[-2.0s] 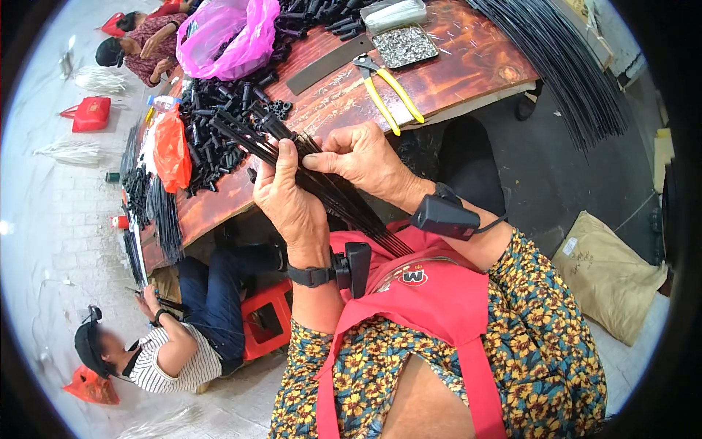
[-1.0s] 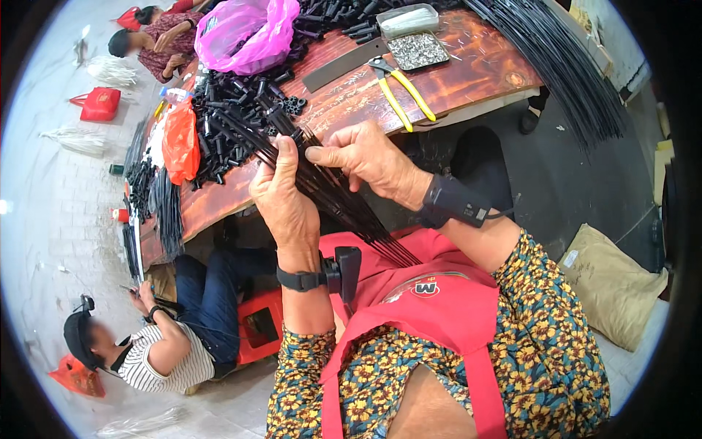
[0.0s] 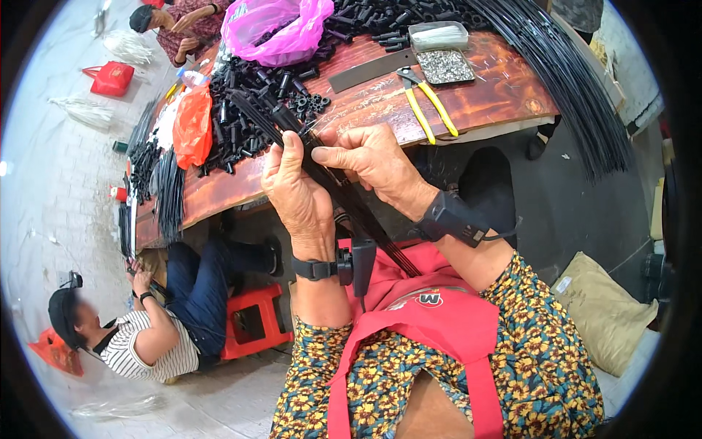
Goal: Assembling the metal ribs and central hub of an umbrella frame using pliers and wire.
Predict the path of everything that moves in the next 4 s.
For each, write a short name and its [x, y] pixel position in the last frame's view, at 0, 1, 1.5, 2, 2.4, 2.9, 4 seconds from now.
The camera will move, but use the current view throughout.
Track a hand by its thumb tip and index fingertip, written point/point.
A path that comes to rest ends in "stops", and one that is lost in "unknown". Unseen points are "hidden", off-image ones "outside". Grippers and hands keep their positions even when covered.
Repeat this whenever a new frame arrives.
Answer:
black umbrella rib bundle with hub: [320, 173] [318, 177] [315, 179] [317, 182] [319, 185] [308, 192] [304, 188]
left hand: [287, 134]/[292, 137] [275, 148]/[301, 132] [268, 152]/[298, 137] [269, 155]/[297, 138] [271, 160]/[320, 138] [261, 172]/[298, 132] [264, 174]/[314, 175]
right hand: [317, 152]/[319, 153] [309, 166]/[315, 157] [310, 168]/[325, 173] [311, 168]/[324, 167] [320, 182]/[321, 171] [309, 185]/[316, 160] [326, 170]/[324, 160]

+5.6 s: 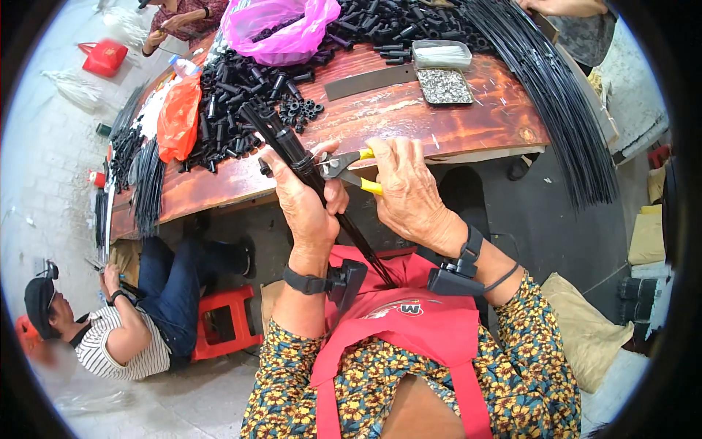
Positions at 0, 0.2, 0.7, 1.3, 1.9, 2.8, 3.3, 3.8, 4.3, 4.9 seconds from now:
black umbrella rib bundle with hub: [313, 181] [313, 178] [316, 177] [323, 182] [336, 188] [338, 187] [324, 187] [331, 186] [321, 180] [315, 181]
yellow-handled pliers: [364, 171] [366, 164] [374, 156] [382, 172] [413, 198] [416, 196] [390, 189] [396, 169] [386, 162] [393, 169]
left hand: [261, 159]/[333, 146] [263, 158]/[339, 145] [264, 158]/[337, 143] [287, 165]/[324, 137] [364, 188]/[362, 159] [366, 185]/[372, 153] [268, 158]/[362, 159] [274, 156]/[367, 163] [267, 151]/[351, 140] [258, 173]/[321, 121]
right hand: [383, 184]/[373, 143] [387, 166]/[378, 129] [394, 155]/[374, 118] [393, 210]/[374, 173] [430, 245]/[426, 238] [431, 247]/[446, 237] [414, 194]/[416, 179] [428, 169]/[426, 150] [413, 170]/[414, 154] [402, 183]/[404, 172]

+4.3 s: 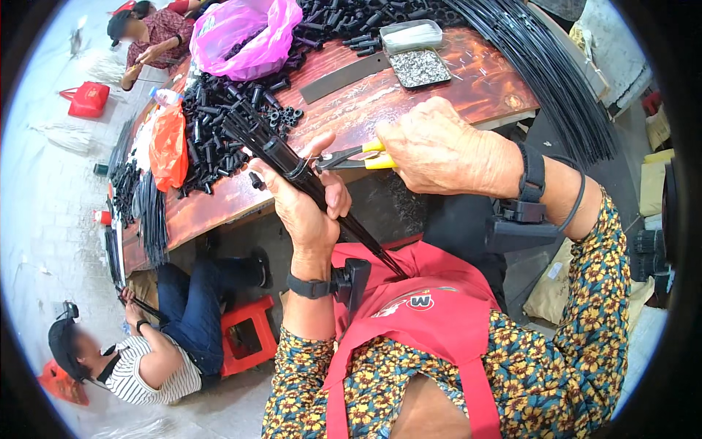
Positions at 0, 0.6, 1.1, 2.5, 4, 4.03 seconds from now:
black umbrella rib bundle with hub: [309, 184] [302, 187] [305, 192] [299, 194] [313, 198] [314, 198]
yellow-handled pliers: [371, 155] [379, 160] [314, 140] [350, 158] [391, 176] [390, 165]
left hand: [251, 165]/[333, 139] [244, 189]/[299, 126] [255, 183]/[300, 140] [260, 181]/[309, 142] [330, 187]/[334, 159] [332, 185]/[333, 157]
right hand: [399, 158]/[398, 142] [391, 173]/[391, 162] [313, 179]/[300, 163] [381, 160]/[351, 116] [429, 210]/[396, 174] [428, 194]/[396, 159]

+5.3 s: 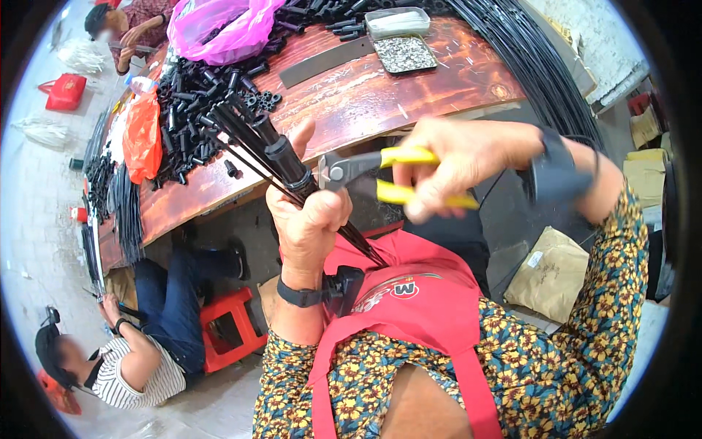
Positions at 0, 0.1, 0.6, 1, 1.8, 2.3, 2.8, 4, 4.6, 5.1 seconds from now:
black umbrella rib bundle with hub: [304, 188] [301, 188] [297, 183] [291, 175] [287, 172] [286, 170] [285, 168] [293, 174] [301, 169] [311, 167]
yellow-handled pliers: [388, 176] [391, 186] [376, 167] [355, 152] [347, 148] [345, 137] [344, 140] [380, 51] [412, 23] [432, 43]
left hand: [335, 199]/[323, 137] [333, 194]/[328, 146] [231, 178]/[325, 144] [233, 166]/[317, 135] [229, 163]/[306, 131] unknown
right hand: [417, 203]/[407, 178] [431, 225]/[417, 201] [417, 204]/[406, 193] [385, 171]/[355, 121] [374, 155]/[355, 108] [380, 143]/[352, 94] [369, 147]/[357, 110] [395, 59]/[400, 53] [405, 41]/[405, 36] [393, 90]/[383, 69]

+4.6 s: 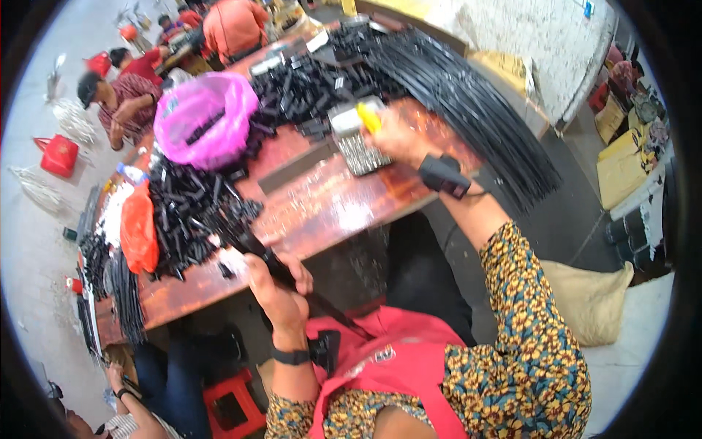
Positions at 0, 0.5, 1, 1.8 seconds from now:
yellow-handled pliers: [369, 117] [380, 157] [315, 231] [324, 222]
left hand: [241, 260]/[281, 248] [248, 262]/[293, 230] [247, 271]/[285, 237] [251, 271]/[289, 244]
right hand: [365, 137]/[364, 131] [351, 207]/[342, 188] [295, 256]/[291, 238] [296, 262]/[292, 247]

